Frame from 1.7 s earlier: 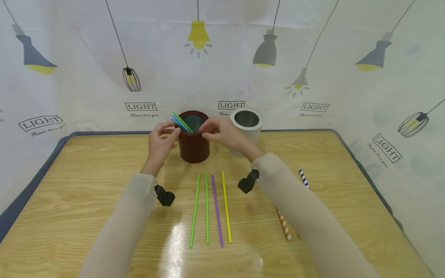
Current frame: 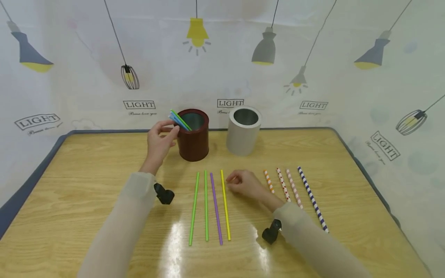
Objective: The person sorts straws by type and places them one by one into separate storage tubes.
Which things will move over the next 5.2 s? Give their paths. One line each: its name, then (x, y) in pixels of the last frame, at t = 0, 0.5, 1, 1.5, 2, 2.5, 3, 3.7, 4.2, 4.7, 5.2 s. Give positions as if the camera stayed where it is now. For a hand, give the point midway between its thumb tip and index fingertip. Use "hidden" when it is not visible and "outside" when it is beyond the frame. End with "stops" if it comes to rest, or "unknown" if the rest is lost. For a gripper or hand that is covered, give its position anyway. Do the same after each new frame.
yellow straw: (226, 204) (226, 204) (234, 203) (237, 201) (240, 199) (240, 194) (238, 177) (222, 149) (212, 129) (201, 105) (195, 89)
right hand: (228, 182) (225, 184) (225, 185) (229, 185) (229, 184) (231, 180) (229, 164) (215, 137) (208, 117) (199, 93) (197, 80)

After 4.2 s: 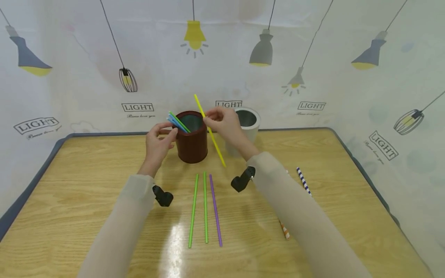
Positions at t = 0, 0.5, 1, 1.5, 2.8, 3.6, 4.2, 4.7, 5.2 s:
yellow straw: (210, 130) (198, 106) (192, 91) (189, 120) (177, 123) stops
right hand: (206, 119) (196, 94) (195, 82) (188, 111) (187, 129) (194, 128) (211, 147) (221, 169) (221, 186)

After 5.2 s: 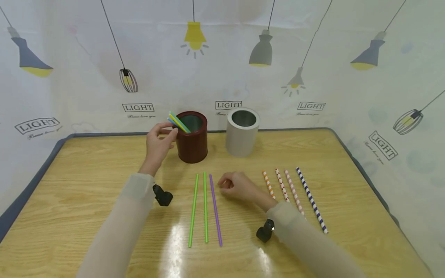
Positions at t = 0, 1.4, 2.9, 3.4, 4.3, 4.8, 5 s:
purple straw: (216, 209) (219, 209) (232, 197) (230, 179) (217, 142) (206, 125) (202, 118)
right hand: (221, 186) (216, 188) (224, 183) (224, 165) (213, 131) (203, 115) (200, 107)

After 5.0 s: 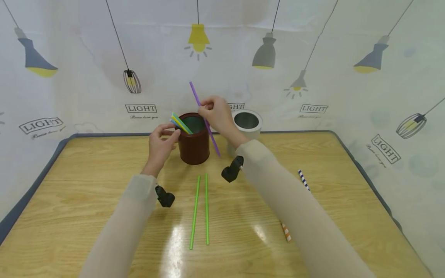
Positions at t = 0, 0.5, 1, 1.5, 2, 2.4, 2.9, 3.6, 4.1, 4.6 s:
purple straw: (205, 120) (196, 101) (190, 93) (191, 101) (196, 121) (191, 116) (186, 122) (179, 125) stops
right hand: (203, 109) (195, 94) (190, 86) (192, 93) (196, 113) (196, 123) (194, 130) (193, 129) (198, 129) (207, 134)

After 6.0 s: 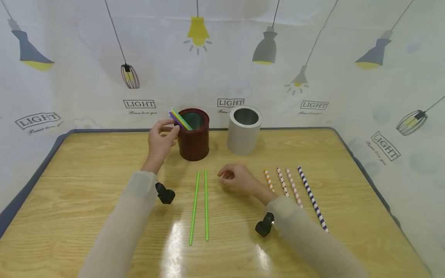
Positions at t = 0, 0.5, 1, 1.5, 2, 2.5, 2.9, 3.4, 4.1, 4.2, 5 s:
light green straw: (207, 205) (207, 205) (207, 205) (208, 204) (217, 200) (219, 199) (221, 199) (225, 194) (216, 162) (215, 157) (201, 110)
right hand: (221, 176) (212, 181) (207, 184) (206, 185) (209, 185) (213, 187) (212, 187) (216, 181) (213, 154) (211, 150) (196, 102)

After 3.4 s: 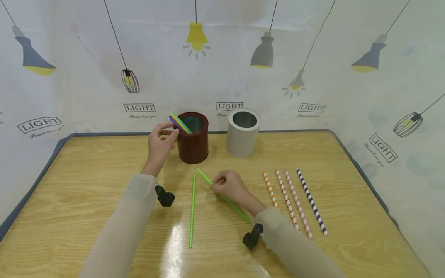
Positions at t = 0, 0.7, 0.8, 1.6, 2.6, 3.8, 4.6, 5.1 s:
light green straw: (224, 196) (215, 164) (214, 160) (200, 114) (188, 109) (180, 123) stops
right hand: (215, 183) (212, 156) (210, 153) (195, 105) (187, 102) (188, 131) (190, 130) (200, 144)

